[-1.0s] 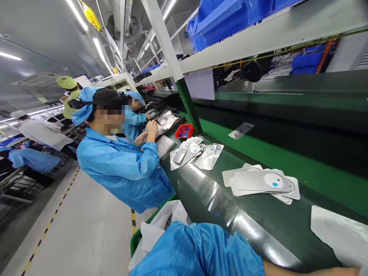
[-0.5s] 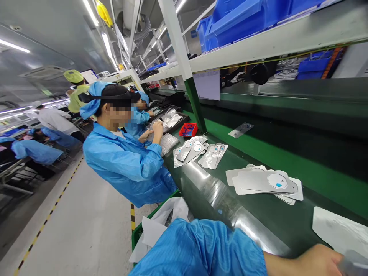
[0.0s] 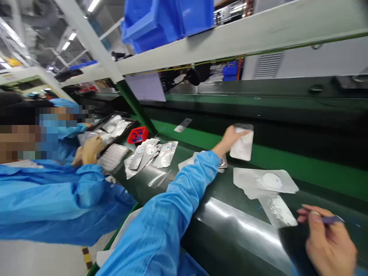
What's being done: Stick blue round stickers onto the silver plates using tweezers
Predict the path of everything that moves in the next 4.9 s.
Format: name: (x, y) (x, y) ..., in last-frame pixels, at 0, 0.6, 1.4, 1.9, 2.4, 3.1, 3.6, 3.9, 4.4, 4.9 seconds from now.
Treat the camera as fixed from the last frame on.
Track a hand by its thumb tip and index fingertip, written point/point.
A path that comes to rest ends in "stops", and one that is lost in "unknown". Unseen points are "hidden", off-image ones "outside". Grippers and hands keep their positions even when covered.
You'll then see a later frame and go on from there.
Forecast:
purple tweezers: (327, 219) outside (329, 246) (311, 195) (308, 196) (321, 214) (322, 214) (325, 218) (301, 212) (304, 215)
silver plate: (242, 143) (245, 134) stops
silver plate: (265, 180) (263, 178) (252, 181) (235, 198) (235, 207) (252, 232) (254, 233) (255, 233) (261, 233) (265, 236)
left hand: (254, 136)/(246, 131) (274, 185)/(272, 168) (286, 178)/(278, 177) (283, 205)/(264, 184) (282, 210)/(268, 185) (286, 225)/(285, 209) (285, 225)/(285, 209) (290, 222)/(286, 211) (284, 216)/(276, 197) (286, 219)/(277, 198)
right hand: (314, 212)/(304, 210) (346, 227)/(326, 224) (315, 238)/(305, 249) (295, 188)/(288, 193) (289, 191)/(279, 196) (302, 206)/(291, 214) (300, 206)/(290, 213) (301, 210)/(295, 215) (278, 209)/(277, 213) (280, 209)/(277, 212)

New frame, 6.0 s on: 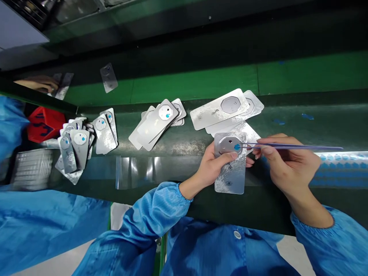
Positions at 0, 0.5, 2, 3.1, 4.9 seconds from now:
purple tweezers: (290, 146) (291, 150) (274, 141) (291, 155) (338, 107)
left hand: (245, 154)/(240, 145) (244, 155)/(240, 147) (244, 148)/(244, 148) (246, 154)/(243, 152) (291, 48)/(281, 29)
right hand: (259, 147)/(256, 144) (260, 148)/(257, 148) (261, 142)/(249, 142) (261, 152)/(260, 153) (333, 96)/(302, 110)

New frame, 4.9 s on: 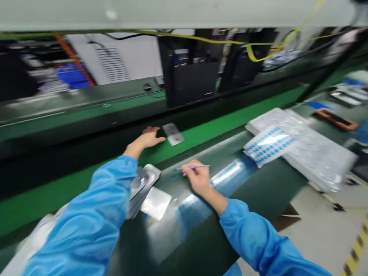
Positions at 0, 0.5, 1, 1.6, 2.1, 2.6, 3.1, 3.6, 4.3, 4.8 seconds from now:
purple tweezers: (193, 167) (189, 163) (201, 170) (173, 202) (173, 204) (168, 207) (173, 205) (179, 202) (180, 214) (181, 217)
silver plate: (173, 134) (179, 125) (123, 245) (127, 263) (133, 255) (134, 256) (140, 253) (129, 259) (135, 257) (136, 258)
left hand: (169, 138)/(162, 130) (177, 114)/(165, 115) (147, 200)/(146, 172) (157, 231)/(162, 203) (158, 230)/(165, 203) (156, 228)/(158, 199) (158, 229)/(162, 204) (148, 226)/(159, 224) (155, 230)/(159, 224) (154, 232)/(160, 225)
right hand: (184, 165)/(182, 173) (178, 161)/(178, 165) (190, 169)/(189, 173) (161, 209)/(167, 212) (161, 211)/(169, 213) (158, 217)/(162, 212) (157, 222)/(167, 224) (170, 203)/(166, 203) (166, 220)/(165, 217) (168, 223)/(167, 224)

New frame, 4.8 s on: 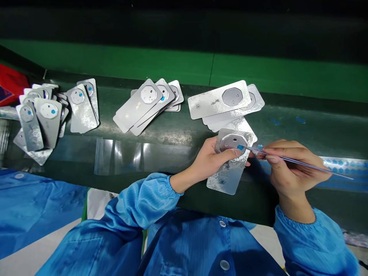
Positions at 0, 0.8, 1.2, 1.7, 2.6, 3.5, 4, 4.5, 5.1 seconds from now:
purple tweezers: (299, 163) (275, 142) (270, 145) (305, 147) (260, 165) (260, 162) (231, 151) (234, 158) (280, 165)
silver plate: (229, 161) (234, 160) (238, 159) (229, 155) (226, 156) (226, 152) (227, 146) (227, 140) (229, 158)
left hand: (253, 152)/(242, 148) (253, 151)/(250, 132) (251, 151)/(254, 131) (245, 142)/(242, 134) (240, 143)/(240, 141) (241, 141)/(235, 136) unknown
right hand: (262, 155)/(262, 155) (257, 143)/(249, 144) (244, 145)/(245, 154) (291, 141)/(268, 133) (239, 156)/(243, 155) (241, 152)/(243, 152) (215, 142)/(223, 140) (215, 150)/(224, 146) (249, 151)/(256, 145)

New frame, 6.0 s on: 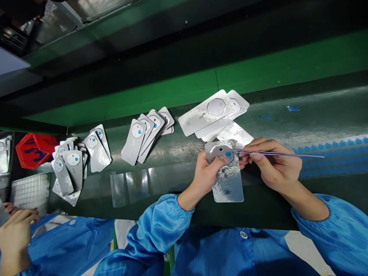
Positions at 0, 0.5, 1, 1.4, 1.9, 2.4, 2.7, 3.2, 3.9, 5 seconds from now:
purple tweezers: (277, 154) (278, 156) (279, 156) (282, 169) (279, 168) (277, 169) (275, 169) (277, 169) (279, 165) (280, 169)
right hand: (249, 154)/(244, 153) (250, 156)/(245, 153) (250, 157)/(245, 155) (244, 163)/(247, 156) (242, 162)/(244, 157) (242, 162)/(243, 158) (244, 163)/(245, 157) (242, 161)/(243, 159) (248, 160)/(247, 155) (249, 165)/(246, 161)

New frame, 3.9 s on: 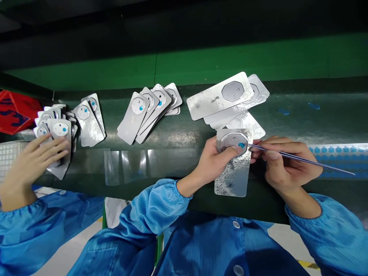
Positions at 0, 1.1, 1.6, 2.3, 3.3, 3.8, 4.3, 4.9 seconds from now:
purple tweezers: (301, 159) (303, 164) (307, 160) (347, 112) (297, 160) (319, 142) (309, 139) (310, 141)
left hand: (256, 148)/(241, 150) (253, 147)/(240, 150) (242, 141)/(235, 149) (245, 139)/(244, 133) (253, 154)/(253, 147) (259, 160)/(260, 137) (259, 163)/(265, 141) (261, 162)/(265, 143)
right hand: (262, 152)/(264, 146) (262, 157)/(263, 152) (270, 157)/(268, 152) (326, 100)/(315, 103) (273, 163)/(272, 168) (293, 145)/(285, 152) (281, 140)/(274, 148) (277, 143)/(273, 149)

